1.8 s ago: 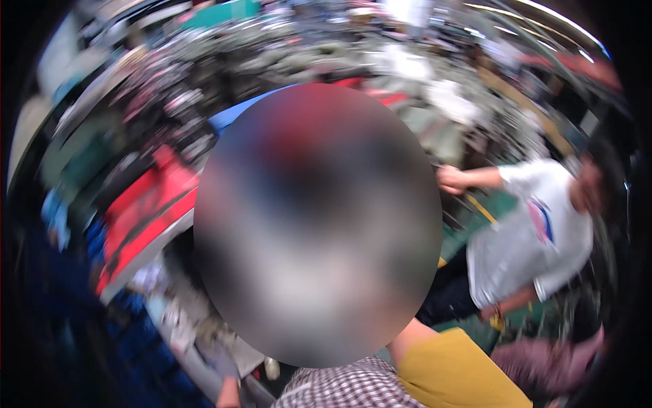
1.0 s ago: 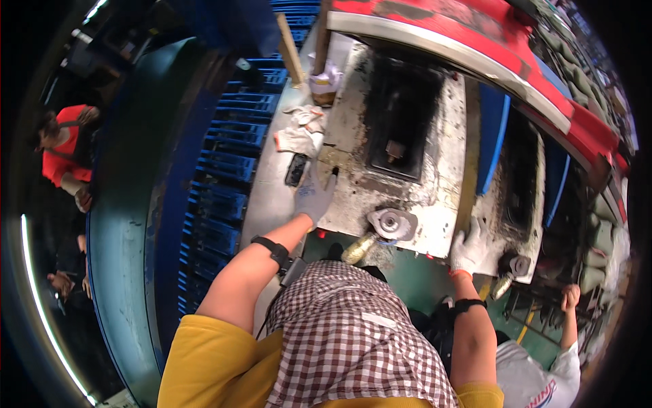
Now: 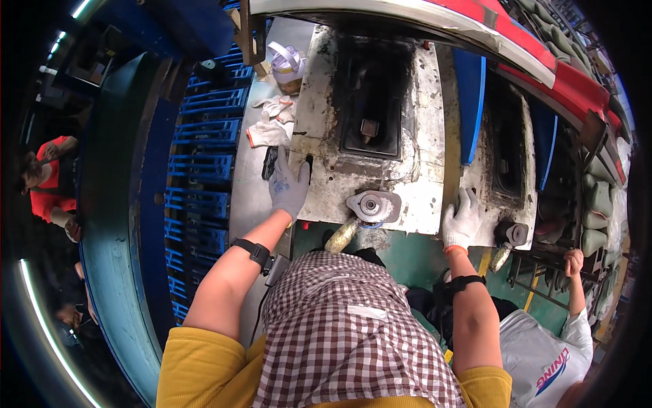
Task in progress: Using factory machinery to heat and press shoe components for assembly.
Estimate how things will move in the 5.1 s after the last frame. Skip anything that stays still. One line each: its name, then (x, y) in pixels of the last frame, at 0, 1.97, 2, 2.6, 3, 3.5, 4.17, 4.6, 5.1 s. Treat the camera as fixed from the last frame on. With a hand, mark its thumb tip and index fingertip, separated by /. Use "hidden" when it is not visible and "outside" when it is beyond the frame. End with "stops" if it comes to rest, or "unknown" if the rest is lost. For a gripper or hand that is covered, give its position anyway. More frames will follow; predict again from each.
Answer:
left hand: (307, 165)/(283, 146) (300, 154)/(288, 138) (303, 153)/(291, 137) (289, 153)/(279, 139) (294, 154)/(285, 140) unknown

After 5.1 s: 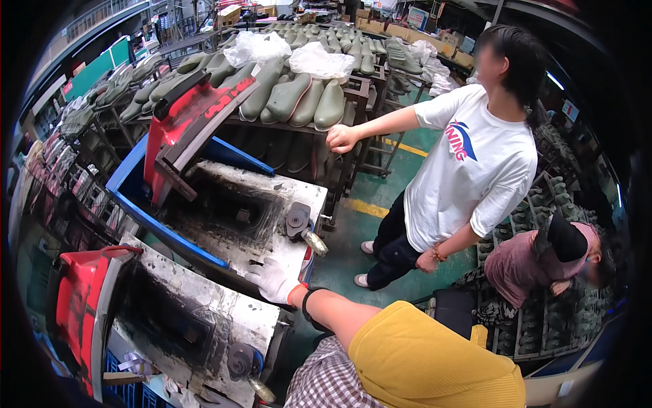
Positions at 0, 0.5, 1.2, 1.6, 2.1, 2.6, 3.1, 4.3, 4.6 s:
right hand: (263, 283)/(248, 275) (263, 279)/(249, 271) (266, 273)/(250, 263) stops

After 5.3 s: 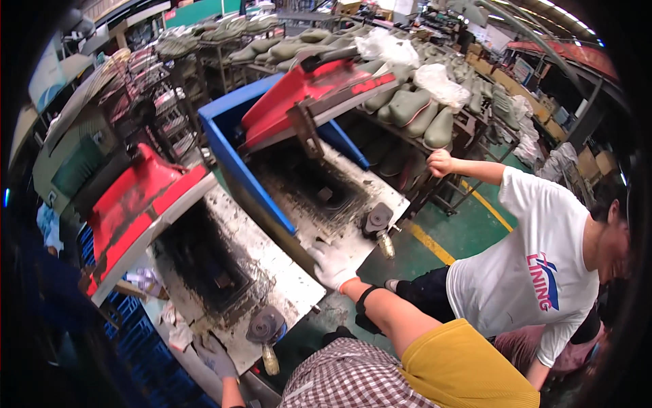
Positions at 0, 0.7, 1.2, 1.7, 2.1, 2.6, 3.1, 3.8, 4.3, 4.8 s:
black shoe component: hidden hidden hidden outside outside (177, 341) (195, 242) hidden hidden hidden
red press lid: (138, 214) (138, 214) (138, 214) (138, 214) (138, 214) (138, 214) (138, 214) (178, 258) (196, 256) (191, 264)
brass-handled locking lever: (268, 352) (268, 352) (268, 352) (268, 352) (268, 352) (268, 352) (268, 352) (268, 352) (277, 346) (287, 323)
left hand: (210, 338)/(195, 335) (207, 333)/(195, 331) (214, 402)/outside outside outside (202, 373)/(196, 358) (86, 257)/(60, 229) (220, 278)/(209, 275) (257, 302)/(246, 302) (256, 302)/(244, 306)
right hand: (319, 264)/(311, 249) (318, 261)/(311, 246) (325, 247)/(319, 234) (329, 241)/(324, 227) (328, 248)/(325, 233) (208, 367)/(186, 326) (204, 278)/(197, 251) (306, 334)/(301, 334) (277, 347)/(272, 355) (304, 299)/(300, 289)

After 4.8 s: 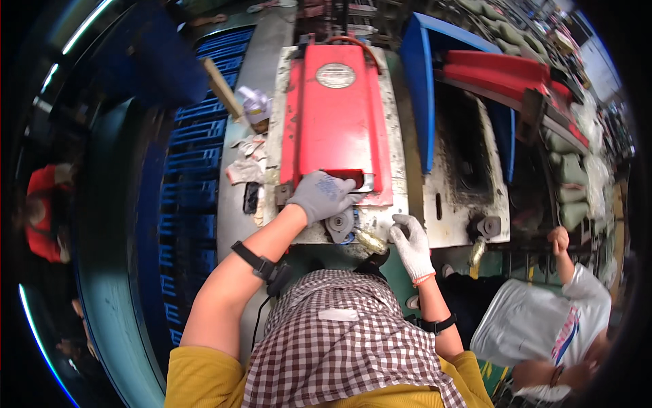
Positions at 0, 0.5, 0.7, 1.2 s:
right hand: (391, 232)/(394, 220) (420, 220)/(424, 210) (437, 222)/(443, 213) (438, 226)/(443, 218)

